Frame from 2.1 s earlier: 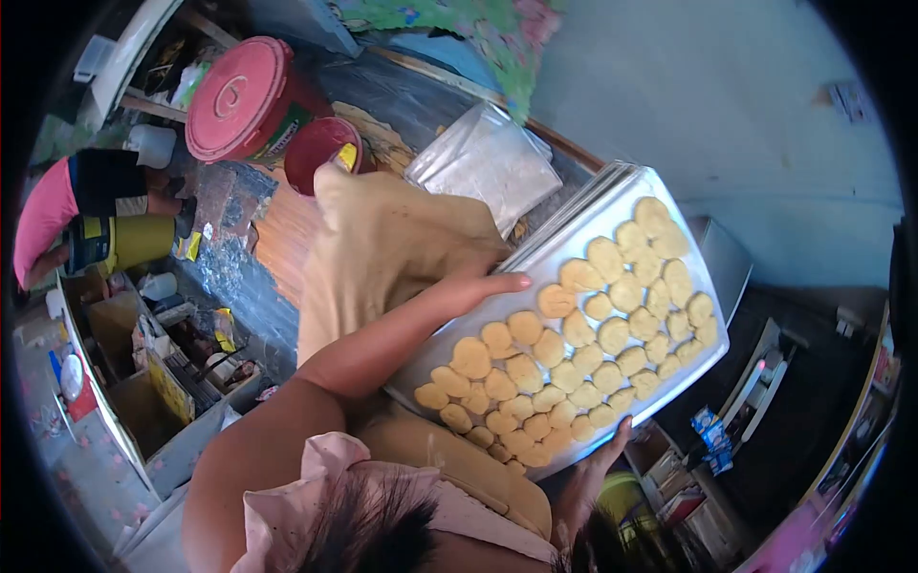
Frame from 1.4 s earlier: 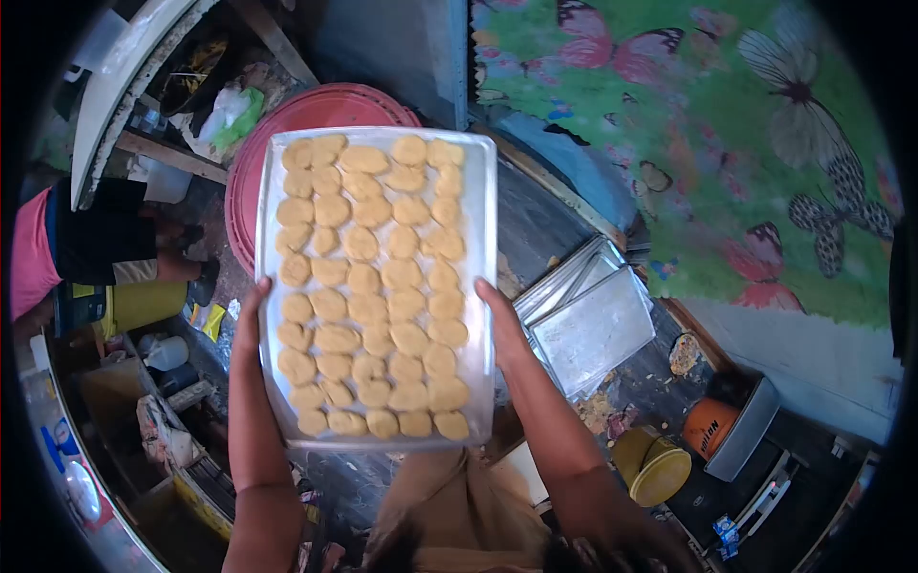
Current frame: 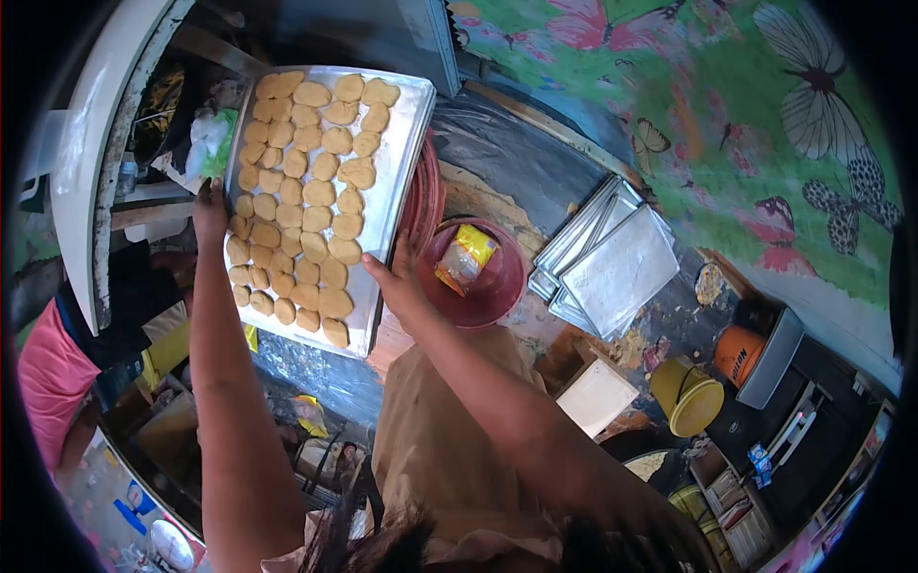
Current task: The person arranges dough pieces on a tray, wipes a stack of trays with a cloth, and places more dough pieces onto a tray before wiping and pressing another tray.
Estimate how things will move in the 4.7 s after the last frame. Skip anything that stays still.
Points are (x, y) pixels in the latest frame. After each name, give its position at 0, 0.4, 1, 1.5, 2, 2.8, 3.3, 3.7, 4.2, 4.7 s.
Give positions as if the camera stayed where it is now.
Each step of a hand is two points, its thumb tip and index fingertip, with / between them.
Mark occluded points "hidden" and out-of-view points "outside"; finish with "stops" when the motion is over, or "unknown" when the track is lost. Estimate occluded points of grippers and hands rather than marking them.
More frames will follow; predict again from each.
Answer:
stack of metal trays with rows of dough rounds: (318, 205) (342, 291) (332, 273) (332, 273) hidden hidden hidden hidden hidden hidden
small stray dough piece: hidden hidden hidden hidden hidden hidden hidden (628, 419) (687, 457) (653, 471)
left hand: (218, 181)/(212, 179) (335, 337)/(308, 316) (544, 457)/(562, 432) (615, 450)/(625, 431) (669, 512)/(673, 493) (633, 382)/(633, 378) (628, 358)/(632, 356) (629, 415)/(631, 414) (682, 408)/(673, 415) (714, 389)/(708, 395)
right hand: (362, 254)/(408, 232) (477, 333)/(489, 303) (548, 452)/(551, 432) (593, 490)/(590, 475) (608, 514)/(608, 505) (614, 429)/(613, 425) (617, 394)/(616, 392) (635, 416)/(636, 411) (686, 451)/(689, 452) (657, 477)/(658, 477)

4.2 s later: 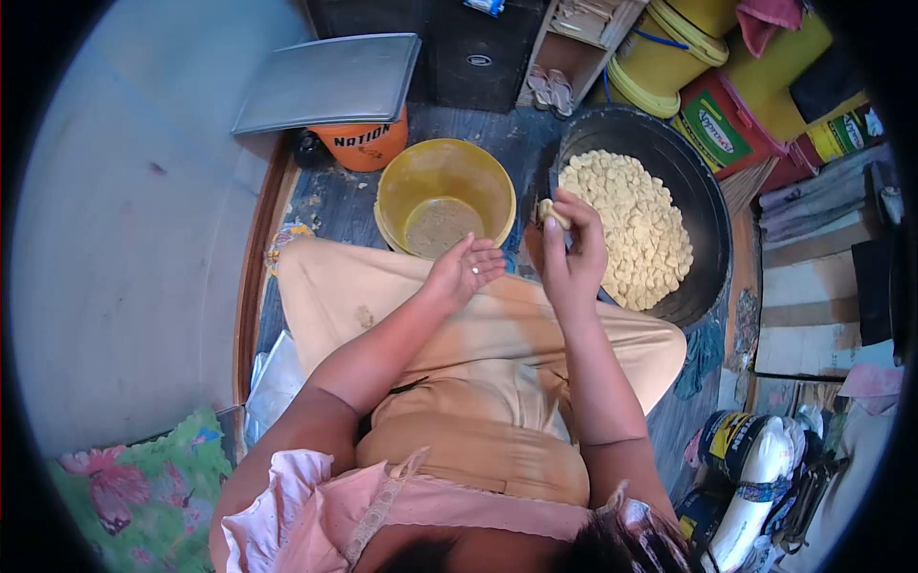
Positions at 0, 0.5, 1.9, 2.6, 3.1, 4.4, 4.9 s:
stack of empty metal baking trays: (330, 83) (330, 83) (339, 123) (358, 172) (433, 227) (443, 237) (446, 238)
small stray dough piece: (551, 213) (599, 238) hidden hidden hidden hidden hidden
left hand: (469, 233)/(489, 242) (402, 202)/(424, 202) (279, 150)/(295, 151) (284, 178)/(297, 184) (350, 207)/(362, 215) (371, 254)/(355, 238) (375, 257)/(354, 238)
right hand: (538, 224)/(537, 213) (609, 228)/(608, 221) (379, 164)/(391, 167) (420, 127)/(431, 134) (520, 235)/(522, 234) (515, 261)/(530, 246) (512, 270)/(536, 249)

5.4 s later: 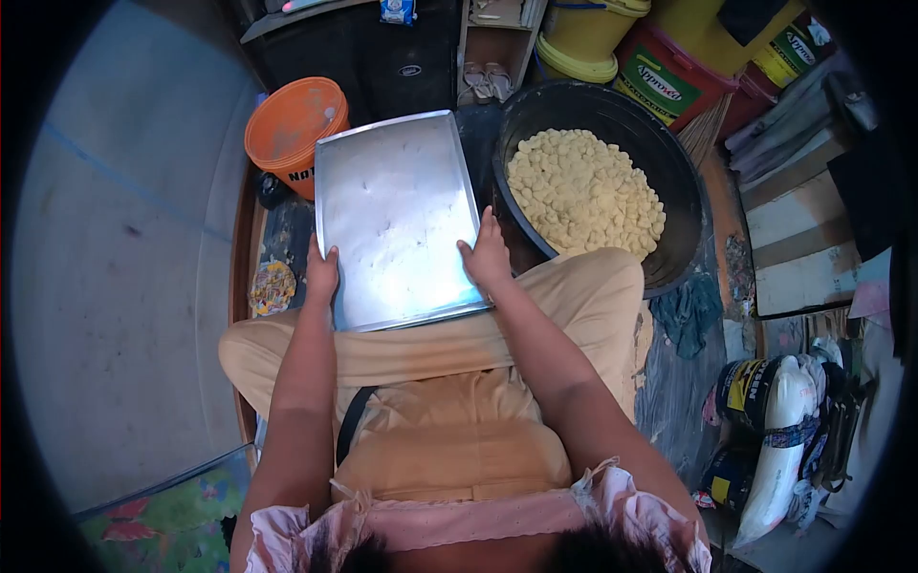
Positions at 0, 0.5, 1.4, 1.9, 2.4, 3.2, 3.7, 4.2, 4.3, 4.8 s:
left hand: (334, 248)/(313, 234) (334, 247)/(313, 232) (332, 247)/(311, 232) (331, 250)/(310, 234) (326, 253)/(308, 235) (516, 358)/(507, 315) (496, 358)/(480, 325) (386, 254)/(368, 244) (330, 246)/(315, 247) (321, 269)/(318, 275)
right hand: (460, 241)/(490, 210) (438, 279)/(464, 233) (426, 290)/(442, 245) (429, 301)/(444, 254) (476, 275)/(498, 240) (518, 266)/(513, 242) (509, 271)/(500, 251) (483, 256)/(484, 232) (473, 260)/(480, 232) (467, 262)/(483, 227)

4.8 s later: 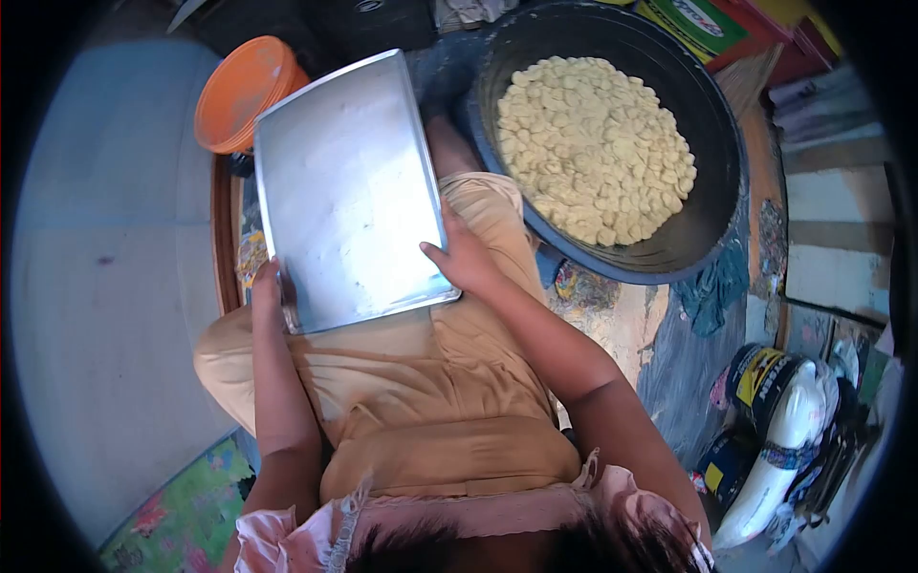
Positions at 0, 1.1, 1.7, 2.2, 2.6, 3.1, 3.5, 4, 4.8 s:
stack of empty metal baking trays: (351, 198) (319, 180) stops
left hand: (273, 258)/(277, 259) (554, 208)/(547, 203) stops
right hand: (421, 245)/(446, 196) (566, 234)/(577, 226) (567, 233)/(575, 226) (567, 233)/(575, 226) (567, 232)/(575, 225) (565, 233)/(574, 225) (569, 232)/(575, 225) (569, 232)/(575, 226) (534, 145)/(541, 141)

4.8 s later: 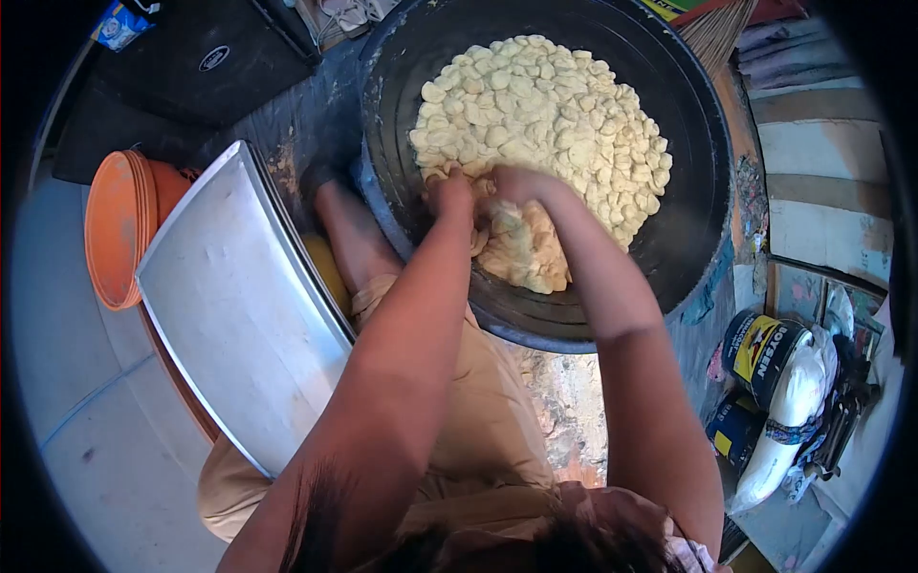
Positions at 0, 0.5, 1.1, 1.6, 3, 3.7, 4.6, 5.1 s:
left hand: (455, 167)/(434, 177) (444, 146)/(420, 154) (467, 139)/(440, 133) (498, 167)/(462, 147) (521, 164)/(508, 159) (533, 163)/(531, 170) (502, 145)/(483, 152) (521, 185)/(492, 179)
right hand: (470, 198)/(478, 179) (485, 162)/(481, 139) (514, 233)/(503, 205) (504, 223)/(504, 192) (546, 175)/(539, 174) (545, 167)/(538, 171) (546, 189)/(571, 179) (516, 170)/(544, 157)

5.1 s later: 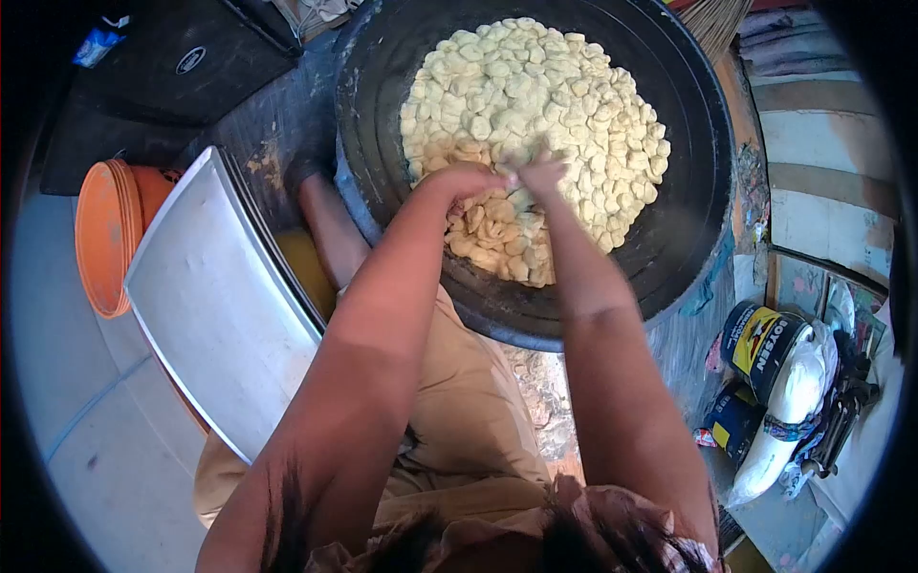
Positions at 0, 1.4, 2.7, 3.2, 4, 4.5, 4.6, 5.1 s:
handful of dough pieces: hidden hidden (511, 235) (532, 211) (233, 413) (235, 425) (235, 415) (251, 379)
single flat dough round: hidden hidden hidden hidden (188, 403) (161, 362) (164, 350) (137, 298)
left hand: (508, 176)/(479, 168) (521, 189)/(508, 204) (500, 268)/(497, 196) (510, 232)/(515, 181) (259, 427)/(196, 393) (175, 383)/(154, 361) (172, 364)/(151, 344) (142, 312)/(126, 293)
right hand: (504, 159)/(534, 144) (570, 217)/(572, 213) (506, 276)/(536, 214) (524, 235)/(545, 190) (263, 424)/(212, 380) (198, 415)/(171, 362) (216, 424)/(195, 386) (157, 289)/(148, 267)

